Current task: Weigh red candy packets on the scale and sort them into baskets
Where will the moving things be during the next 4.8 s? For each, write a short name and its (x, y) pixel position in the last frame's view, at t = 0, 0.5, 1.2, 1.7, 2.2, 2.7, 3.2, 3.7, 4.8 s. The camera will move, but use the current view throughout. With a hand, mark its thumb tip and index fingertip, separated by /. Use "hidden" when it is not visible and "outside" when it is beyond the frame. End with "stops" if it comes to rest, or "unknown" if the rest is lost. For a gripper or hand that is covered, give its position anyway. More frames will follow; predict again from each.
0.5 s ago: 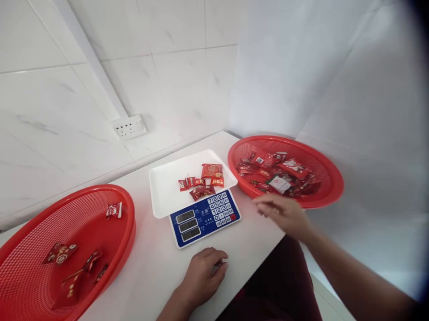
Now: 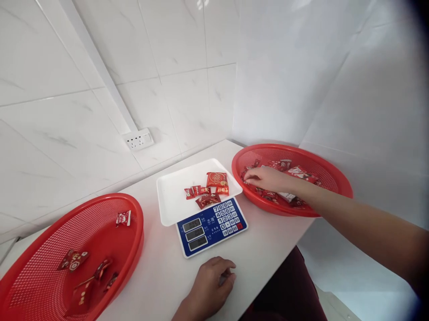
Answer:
dark red candy packet: (208, 201) (203, 200) (230, 170) hidden hidden hidden hidden hidden hidden
flat red packet with pale lettering: hidden hidden hidden hidden hidden (254, 170) (230, 184) (200, 203) (200, 203)
right hand: (248, 185)/(244, 188) (215, 197)/(215, 201) (237, 172)/(230, 172) unknown

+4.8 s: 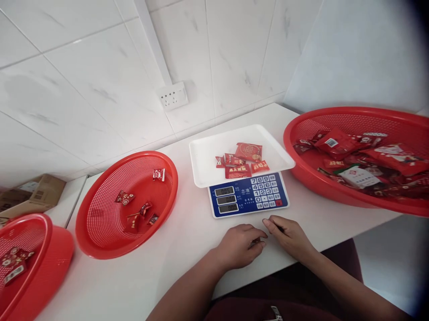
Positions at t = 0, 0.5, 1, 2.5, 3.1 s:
left hand: (263, 244)/(269, 239) (260, 240)/(269, 238) (260, 239)/(270, 237) (263, 243)/(269, 238) (173, 217)/(174, 206)
right hand: (264, 220)/(279, 235) (297, 198)/(296, 209) unknown

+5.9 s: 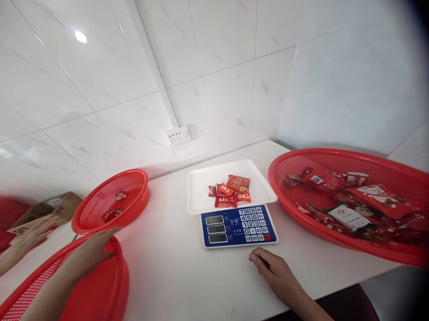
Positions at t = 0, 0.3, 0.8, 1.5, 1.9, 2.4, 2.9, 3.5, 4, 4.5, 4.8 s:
red plastic basket: (77, 285) (116, 271) (131, 250) (134, 221) stops
square red packet with gold emblem: (239, 182) (239, 182) (239, 182) (239, 182) (239, 182) (239, 182) (239, 182) (239, 182) (239, 182) (230, 186) (230, 187)
small red packet with yellow lettering: (243, 196) (243, 196) (243, 196) (243, 196) (243, 196) (243, 196) (235, 197) (227, 197) (159, 219) hidden hidden
flat red packet with pale lettering: (226, 202) (226, 202) (226, 202) (226, 202) (226, 202) (226, 202) (228, 199) hidden hidden (152, 231) (152, 231)
small red and gold candy: (226, 190) (226, 190) (226, 190) (226, 190) (226, 189) (176, 183) (164, 218) stops
left hand: (116, 245)/(122, 225) (132, 225)/(129, 208) (110, 220)/(101, 230) (219, 196)/(224, 185) (225, 192)/(225, 186) (177, 193)/(179, 188) (218, 207)/(224, 201) (178, 215)/(183, 207) (160, 241)/(166, 226) (165, 238)/(169, 229) (164, 243)/(170, 237)
right hand: (251, 255)/(254, 267) (251, 254)/(255, 267) (250, 254)/(255, 267) (249, 256)/(254, 268) (248, 257)/(254, 270) (249, 258)/(254, 271) (239, 215)/(232, 205) (231, 201)/(227, 196) (180, 194)/(176, 178) (228, 194)/(227, 180) (225, 190)/(228, 181)

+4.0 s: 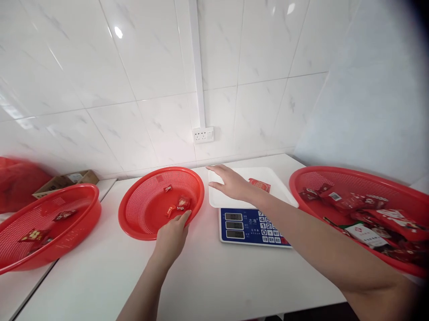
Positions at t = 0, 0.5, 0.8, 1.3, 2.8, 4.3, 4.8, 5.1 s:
square red packet with gold emblem: (259, 185) (253, 187) (253, 188) (180, 183) (160, 211) stops
red and white KitKat packet: hidden hidden hidden hidden hidden (294, 178) (228, 190) (228, 190)
left hand: (184, 224)/(189, 212) (191, 220)/(196, 213) (191, 225)/(198, 220) (193, 226)/(200, 222) (207, 226)/(213, 224) (226, 199)/(228, 197) (217, 194)/(217, 191) (218, 195)/(218, 193)
right hand: (213, 182)/(208, 169) (249, 193)/(248, 181) (247, 189)/(249, 182) (186, 181)/(184, 168) unknown

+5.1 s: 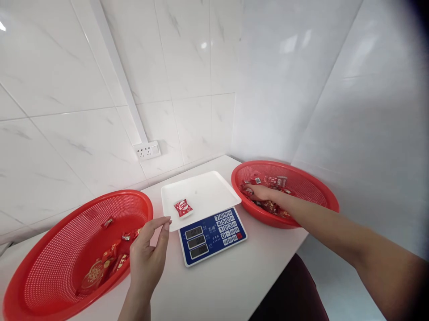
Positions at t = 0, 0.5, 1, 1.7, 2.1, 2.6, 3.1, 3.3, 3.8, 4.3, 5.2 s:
red packet with pale yellow panels: hidden (247, 171) (206, 196) stops

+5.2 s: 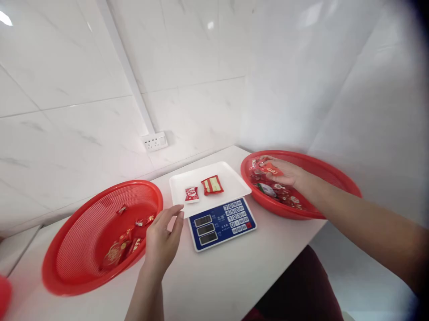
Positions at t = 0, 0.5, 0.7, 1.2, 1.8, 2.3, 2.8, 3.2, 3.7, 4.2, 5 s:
small red candy: (259, 166) (197, 207) stops
small red and white candy: hidden (210, 179) (208, 179) (201, 186) (198, 193) stops
small red candy with pale picture: hidden hidden hidden hidden (210, 176) (205, 168) (219, 183) (234, 246) (229, 242) (215, 207) (202, 200)
long red candy packet: (271, 169) (221, 187) (220, 187) (217, 190) hidden hidden (232, 188) (263, 275) (255, 276) (236, 220) (257, 243)
left hand: (180, 214)/(181, 207) (174, 214)/(175, 207) (174, 215)/(176, 208) (173, 216)/(175, 207) (175, 215)/(176, 207) (174, 214)/(176, 207) (173, 218)/(175, 209) (231, 260)/(232, 237) (231, 256)/(241, 244) (199, 227)/(199, 217) (135, 235)/(133, 227)
right hand: (255, 165)/(251, 164) (208, 185)/(207, 182) (208, 184)/(207, 181) (205, 189)/(202, 184) (208, 180)/(205, 176) (208, 170)/(199, 166) (225, 182)/(224, 175) (238, 253)/(226, 240) (231, 253)/(226, 253) (222, 202)/(220, 208) (241, 225)/(236, 224)

